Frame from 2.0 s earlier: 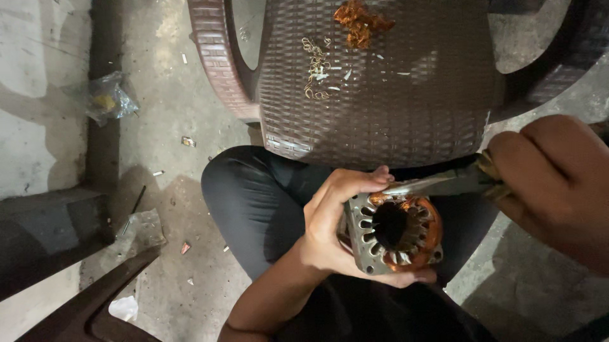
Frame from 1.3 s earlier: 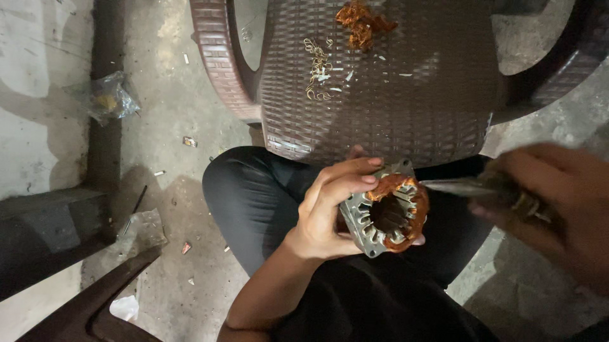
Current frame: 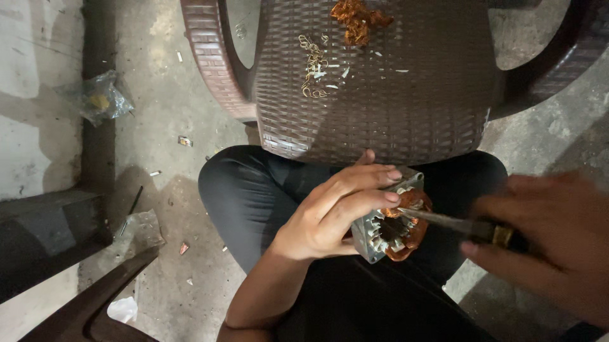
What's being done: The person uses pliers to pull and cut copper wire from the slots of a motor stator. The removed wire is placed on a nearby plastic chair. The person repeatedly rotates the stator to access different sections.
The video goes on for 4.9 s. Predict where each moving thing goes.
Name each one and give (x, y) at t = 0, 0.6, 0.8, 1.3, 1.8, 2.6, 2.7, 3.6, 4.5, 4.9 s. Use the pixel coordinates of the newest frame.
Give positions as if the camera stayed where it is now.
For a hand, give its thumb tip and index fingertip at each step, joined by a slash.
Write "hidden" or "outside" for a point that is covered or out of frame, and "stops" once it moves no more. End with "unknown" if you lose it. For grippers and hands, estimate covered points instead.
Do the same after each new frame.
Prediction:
motor stator with copper windings: (390, 219) (385, 218) (385, 220) (382, 226) (382, 230) (379, 232) (380, 222) (387, 209) (383, 204) (381, 212)
long-nose pliers: (471, 228) (470, 237) (471, 235) (462, 227) (454, 209) (453, 208) (451, 203) (452, 217) (449, 214) (442, 208)
left hand: (400, 240)/(395, 196) (392, 237)/(398, 196) (391, 229)/(403, 194) (387, 254)/(395, 195) (385, 266)/(392, 188) (377, 272)/(384, 193) (378, 258)/(381, 187) (389, 204)/(393, 186) (385, 201)/(399, 184) (391, 241)/(384, 182)
right hand: (457, 254)/(484, 247) (463, 264)/(483, 273) (448, 258)/(483, 273) (463, 254)/(476, 253) (457, 223)/(474, 208) (467, 195)/(478, 184) (468, 215)/(470, 187) (461, 249)/(469, 223) (465, 243)/(483, 248) (447, 242)/(477, 243)

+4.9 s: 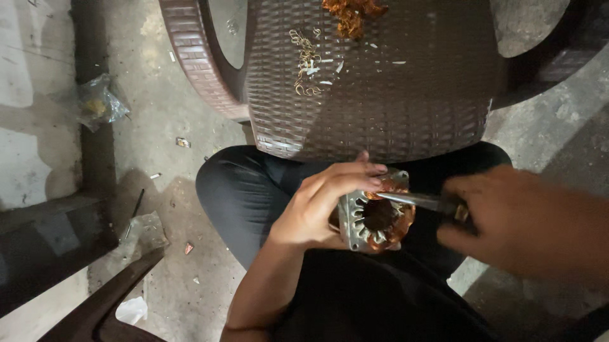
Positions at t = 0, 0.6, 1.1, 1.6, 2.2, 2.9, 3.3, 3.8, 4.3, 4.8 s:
motor stator with copper windings: (376, 213) (371, 220) (373, 221) (364, 201) (382, 211) (389, 215) (392, 216) (385, 237) (380, 235) (379, 237)
long-nose pliers: (441, 204) (441, 197) (444, 196) (465, 192) (424, 198) (378, 205) (380, 203) hidden hidden hidden
left hand: (387, 242)/(377, 182) (379, 267)/(373, 183) (377, 265)/(378, 182) (374, 253)/(355, 166) (389, 264)/(370, 176) (398, 268)/(379, 180) (394, 271)/(385, 180) (396, 287)/(397, 194) (388, 284)/(388, 193) (385, 289)/(388, 195)
right hand: (446, 240)/(477, 240) (449, 213)/(475, 189) (464, 202)/(493, 185) (491, 223)/(477, 209) (389, 248)/(368, 228) (383, 250)/(370, 245) (385, 248)/(362, 221) (382, 263)/(365, 230) (370, 230)/(372, 218) (374, 224)/(379, 218)

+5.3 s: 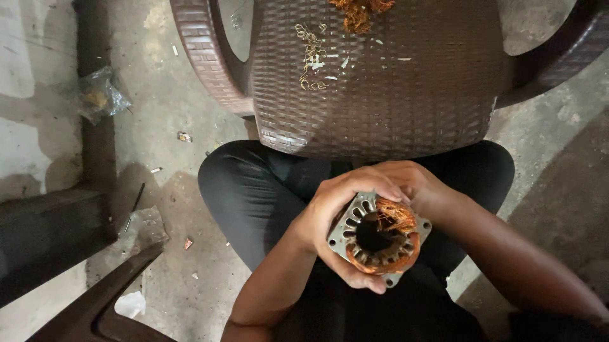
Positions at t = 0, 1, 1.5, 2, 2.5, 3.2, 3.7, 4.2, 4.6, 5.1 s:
motor stator with copper windings: (380, 237) (378, 221) (377, 221) (374, 224) (376, 227) (380, 216) (382, 218) (375, 220) (365, 222) (375, 225)
left hand: (372, 286)/(391, 193) (390, 270)/(384, 180) (384, 272)/(389, 181) (376, 272)/(386, 183) (367, 274)/(390, 191) (391, 270)/(383, 172) (392, 272)/(388, 174) (384, 272)/(384, 173) (377, 277)/(372, 176) (387, 280)/(385, 182)
right hand: (374, 205)/(372, 196) (377, 244)/(361, 212) (383, 212)/(377, 195) (393, 205)/(390, 192) (392, 197)/(395, 188) (376, 239)/(363, 205) (381, 241)/(367, 218) (372, 245)/(363, 217) (386, 245)/(370, 231) (382, 258)/(364, 237)

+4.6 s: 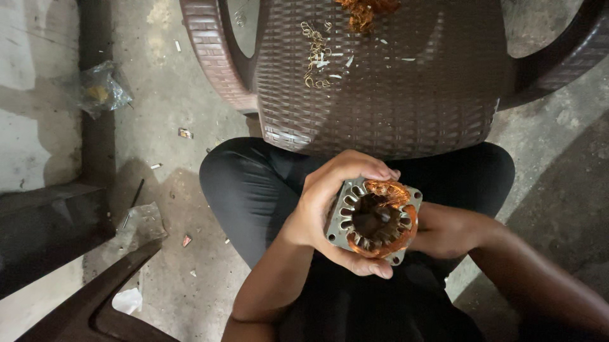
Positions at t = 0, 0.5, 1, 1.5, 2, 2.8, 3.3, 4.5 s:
motor stator with copper windings: (373, 219) (384, 222) (385, 221) (390, 226) (385, 231) (382, 232) (384, 235) (382, 207)
left hand: (384, 274)/(382, 173) (394, 278)/(395, 179) (392, 277)/(395, 176) (394, 280)/(400, 182) (386, 287)/(398, 183) (374, 278)/(400, 188) (373, 282)/(401, 192) (404, 248)/(376, 167)
right hand: (389, 244)/(372, 230) (385, 256)/(367, 235) (387, 248)/(370, 230) (389, 246)/(367, 202) (392, 269)/(365, 232) (383, 199)/(379, 191) (387, 187)/(387, 176) (468, 256)/(446, 233)

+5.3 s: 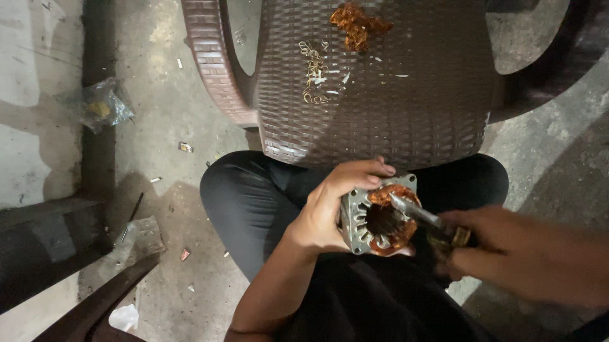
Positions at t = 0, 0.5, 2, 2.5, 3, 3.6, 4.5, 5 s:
long-nose pliers: (442, 227) (450, 226) (461, 182) (462, 178) (458, 178) (465, 186) (468, 188) (466, 191)
left hand: (396, 250)/(375, 182) (387, 275)/(384, 187) (406, 261)/(371, 169) (406, 256)/(370, 169) (404, 258)/(367, 166) (402, 272)/(384, 186) (401, 272)/(382, 186) (397, 274)/(381, 185)
right hand: (450, 262)/(454, 265) (438, 257)/(450, 244) (506, 155)/(510, 137) (507, 147)/(509, 130) (501, 154)/(504, 145) (495, 151)/(509, 159) (497, 164)/(492, 154) (477, 167)/(501, 166)

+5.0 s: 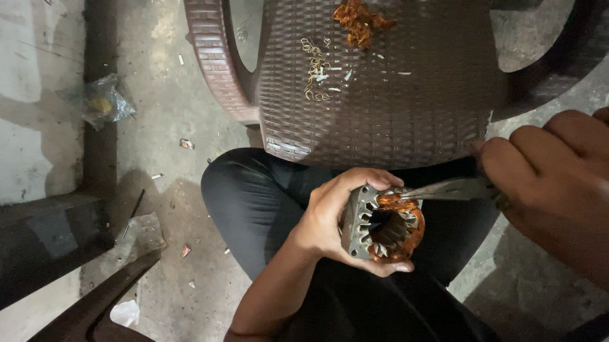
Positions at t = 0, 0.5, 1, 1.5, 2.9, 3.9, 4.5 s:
motor stator with copper windings: (383, 224) (376, 215) (379, 211) (380, 213) (379, 222) (374, 215) (370, 207)
long-nose pliers: (470, 189) (461, 187) (451, 218) (452, 227) (444, 221) (442, 218) (470, 198)
left hand: (400, 272)/(385, 182) (397, 258)/(369, 179) (406, 246)/(371, 183) (397, 237)/(376, 190) (392, 251)/(377, 191) (396, 251)/(370, 190) (393, 250)/(364, 176)
right hand: (482, 165)/(506, 164) (480, 198)/(474, 154) (449, 243)/(470, 239) (441, 256)/(484, 269) (429, 246)/(453, 255) (430, 242)/(440, 237) (485, 214)/(503, 183)

